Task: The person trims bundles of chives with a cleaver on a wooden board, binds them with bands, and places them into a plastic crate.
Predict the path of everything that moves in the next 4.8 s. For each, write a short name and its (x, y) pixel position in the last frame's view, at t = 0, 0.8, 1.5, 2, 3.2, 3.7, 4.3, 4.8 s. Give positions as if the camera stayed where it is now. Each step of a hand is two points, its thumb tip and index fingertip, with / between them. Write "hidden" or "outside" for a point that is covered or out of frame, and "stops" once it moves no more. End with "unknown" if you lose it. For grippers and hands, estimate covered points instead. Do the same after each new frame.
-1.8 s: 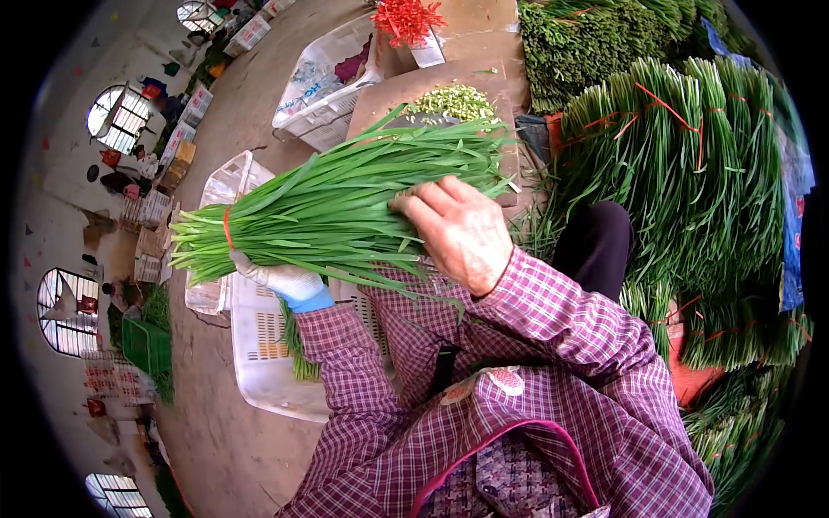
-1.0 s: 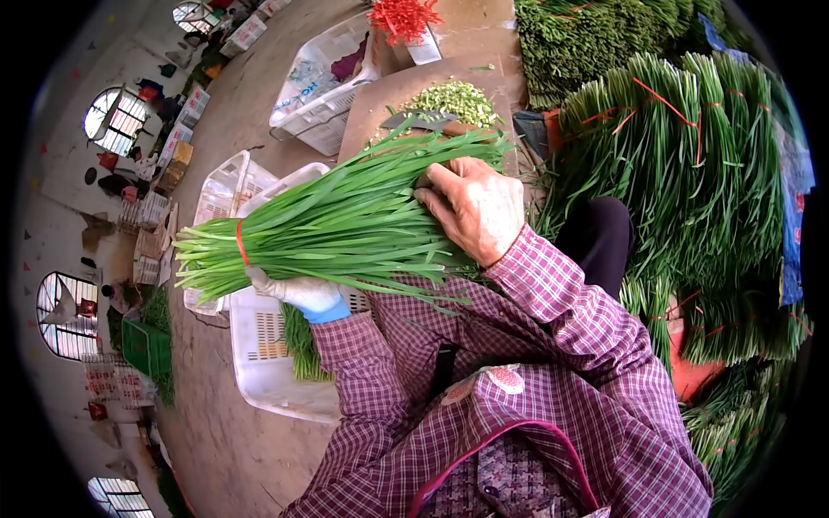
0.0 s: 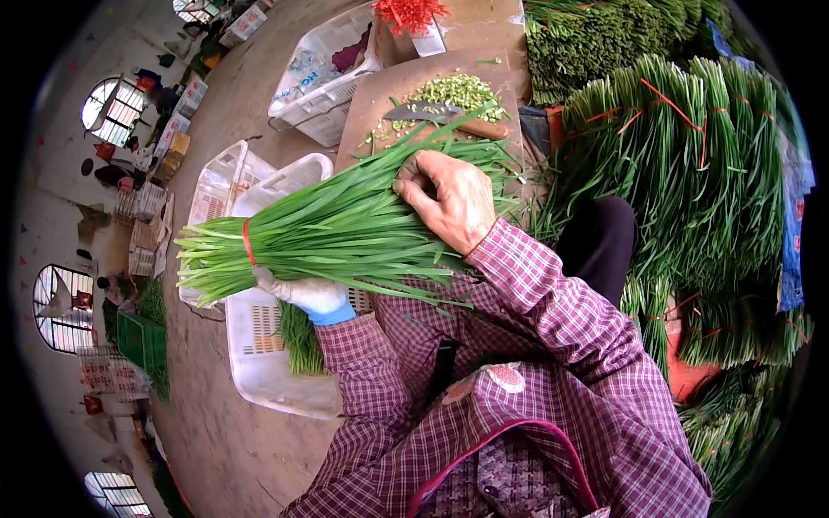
banded bundle of green chives: (337, 229) (338, 201) (357, 261) (372, 277) (394, 267) (400, 268) stops
left hand: (252, 270)/(263, 221) (250, 272)/(267, 213) (356, 322)/(329, 277) (328, 303)/(339, 296) (379, 309)/(373, 293) (385, 310)/(378, 290) (379, 305)/(369, 286) (388, 300)/(379, 279)
right hand: (401, 190)/(413, 184) (372, 248)/(368, 235) (360, 276)/(360, 259) (412, 273)/(407, 265) (422, 220)/(420, 201) (415, 193)/(421, 169) (433, 218)/(439, 217) (418, 282)/(419, 263)

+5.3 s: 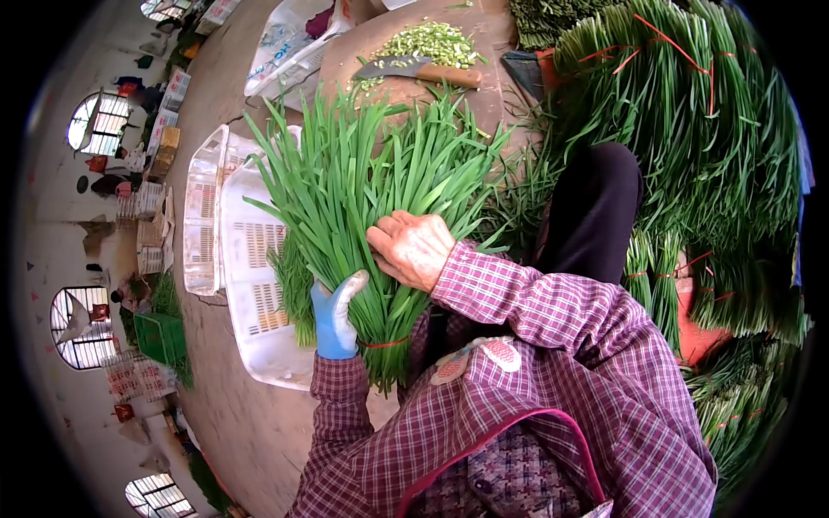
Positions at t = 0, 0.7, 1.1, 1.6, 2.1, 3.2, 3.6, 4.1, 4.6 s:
banded bundle of green chives: (369, 240) (370, 241) (372, 240) (375, 240) (361, 245) stops
left hand: (357, 278)/(348, 257) (340, 283)/(340, 267) (338, 285)/(338, 269) (339, 286)/(337, 268) (326, 287)/(328, 265) (327, 287)/(328, 265) (326, 286)/(325, 265) stops
right hand: (380, 254)/(382, 238) (431, 197)/(441, 185) (416, 218)/(429, 216) (416, 183)/(435, 178) (410, 259)/(407, 219) (437, 214)/(408, 195) (416, 267)/(402, 256) (425, 276)/(407, 267) (420, 251)/(413, 243)

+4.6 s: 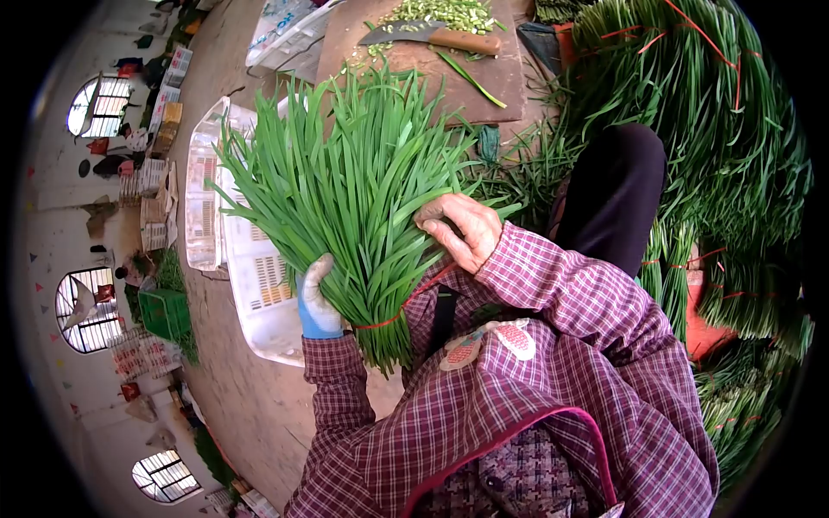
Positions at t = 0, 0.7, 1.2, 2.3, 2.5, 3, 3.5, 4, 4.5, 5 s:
banded bundle of green chives: (363, 224) (368, 221) (365, 225) (360, 223) (360, 223) (382, 216) (373, 227) (239, 265) (233, 325) (358, 349)
left hand: (323, 260)/(328, 239) (329, 261)/(330, 239) (327, 263)/(327, 240) (320, 258)/(328, 239) (325, 256)/(326, 235) (286, 262)/(324, 230) (290, 356)/(317, 316) (237, 301)/(226, 249) (179, 343)/(184, 257) (325, 352)/(329, 295)
right hand: (431, 228)/(423, 219) (403, 217)/(411, 213) (474, 129)/(469, 138) (432, 194)/(428, 160) (451, 155)/(444, 101) (386, 288)/(335, 290) (395, 283)/(340, 270) (261, 304)/(200, 260) (197, 277)/(215, 251) (348, 290)/(358, 279)

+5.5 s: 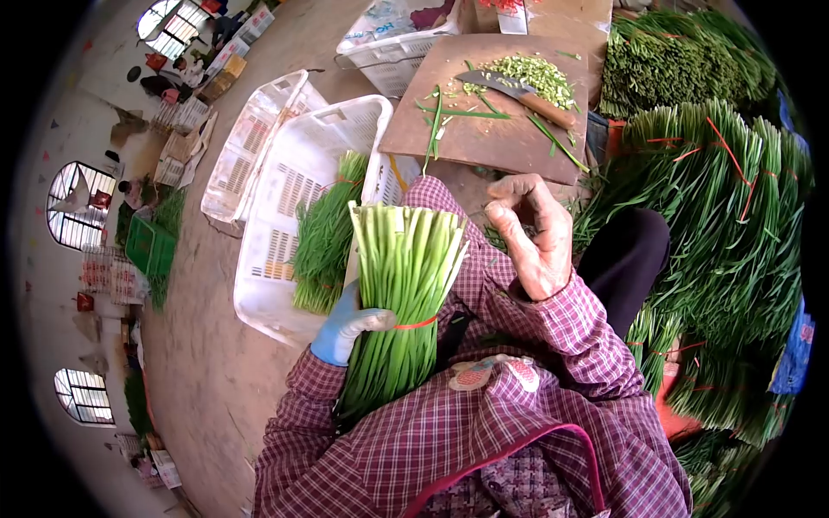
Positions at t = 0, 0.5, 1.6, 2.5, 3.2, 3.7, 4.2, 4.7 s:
banded bundle of green chives: (392, 330) (432, 327) (459, 332) (460, 331) (460, 332) (453, 319) (448, 307) (452, 308)
left hand: (389, 315)/(389, 272) (464, 325)/(460, 265) (494, 339)/(473, 271) (494, 339)/(476, 275) (497, 339)/(479, 269) (488, 314)/(461, 243) (478, 301)/(444, 239) (482, 302)/(446, 238)
right hand: (484, 214)/(486, 202) (518, 188)/(531, 180) (543, 201)/(555, 202) (584, 186)/(580, 184) (530, 273)/(541, 261) (501, 267)/(522, 244) (492, 254)/(500, 247) (491, 256)/(504, 247)

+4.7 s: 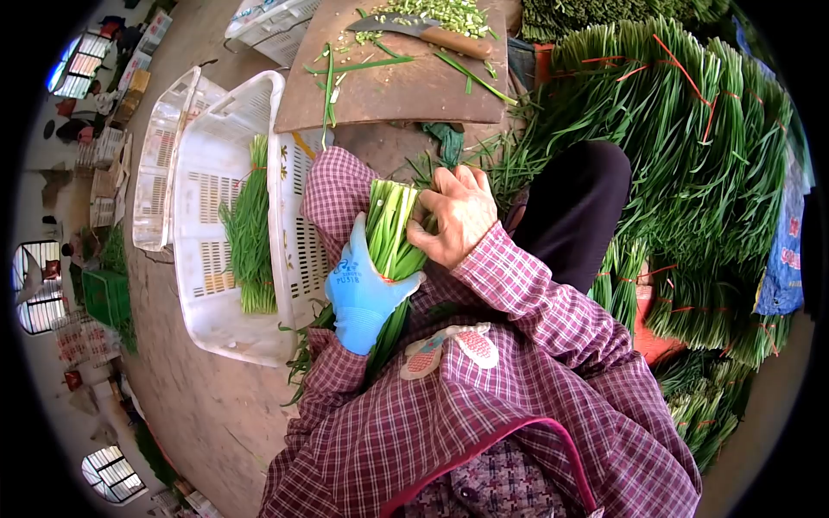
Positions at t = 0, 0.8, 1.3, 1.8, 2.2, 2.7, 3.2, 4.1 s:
banded bundle of green chives: (386, 291) (385, 294) (381, 300) (390, 295) (396, 299) (386, 293) (390, 294) (354, 300)
single long chive stalk: hidden (508, 112) (528, 130) hidden hidden hidden hidden hidden
left hand: (418, 277)/(361, 215) (413, 283)/(356, 221) (417, 288)/(353, 224) (421, 288)/(364, 223) (426, 291)/(376, 224) (415, 286)/(359, 224) (417, 287)/(365, 224) (316, 282)/(332, 251)
right hand: (414, 227)/(428, 213) (563, 61)/(581, 66) (435, 182)/(440, 163) (503, 102)/(498, 93) (403, 228)/(409, 209) (578, 70)/(584, 60) (453, 187)/(464, 178) (408, 152)/(416, 133)

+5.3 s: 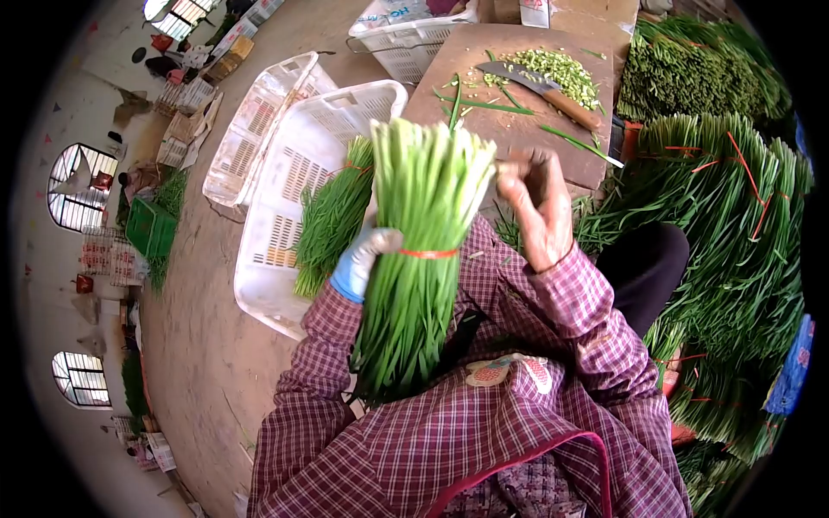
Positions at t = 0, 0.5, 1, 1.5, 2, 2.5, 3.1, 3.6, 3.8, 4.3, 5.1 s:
banded bundle of green chives: (417, 272) (421, 148) (383, 107) (197, 173) (293, 198) (323, 195) (320, 195) hidden hidden hidden hidden
left hand: (398, 238)/(417, 212) (286, 52)/(336, 29) (250, 55)/(270, 37) (187, 149)/(172, 139) (307, 180)/(283, 161) (336, 176)/(321, 165) (333, 185)/(324, 176) (371, 165)/(357, 150) (398, 143)/(385, 123) (406, 117)/(391, 95) (383, 111)/(368, 88)
right hand: (497, 194)/(512, 168) (410, 108)/(421, 39) (511, 183)/(509, 105) (522, 205)/(515, 185) (500, 234)/(499, 221) (493, 247)/(499, 239) (491, 232)/(496, 213) (551, 224)/(555, 206) (622, 264)/(626, 249) (758, 279)/(762, 270) unknown

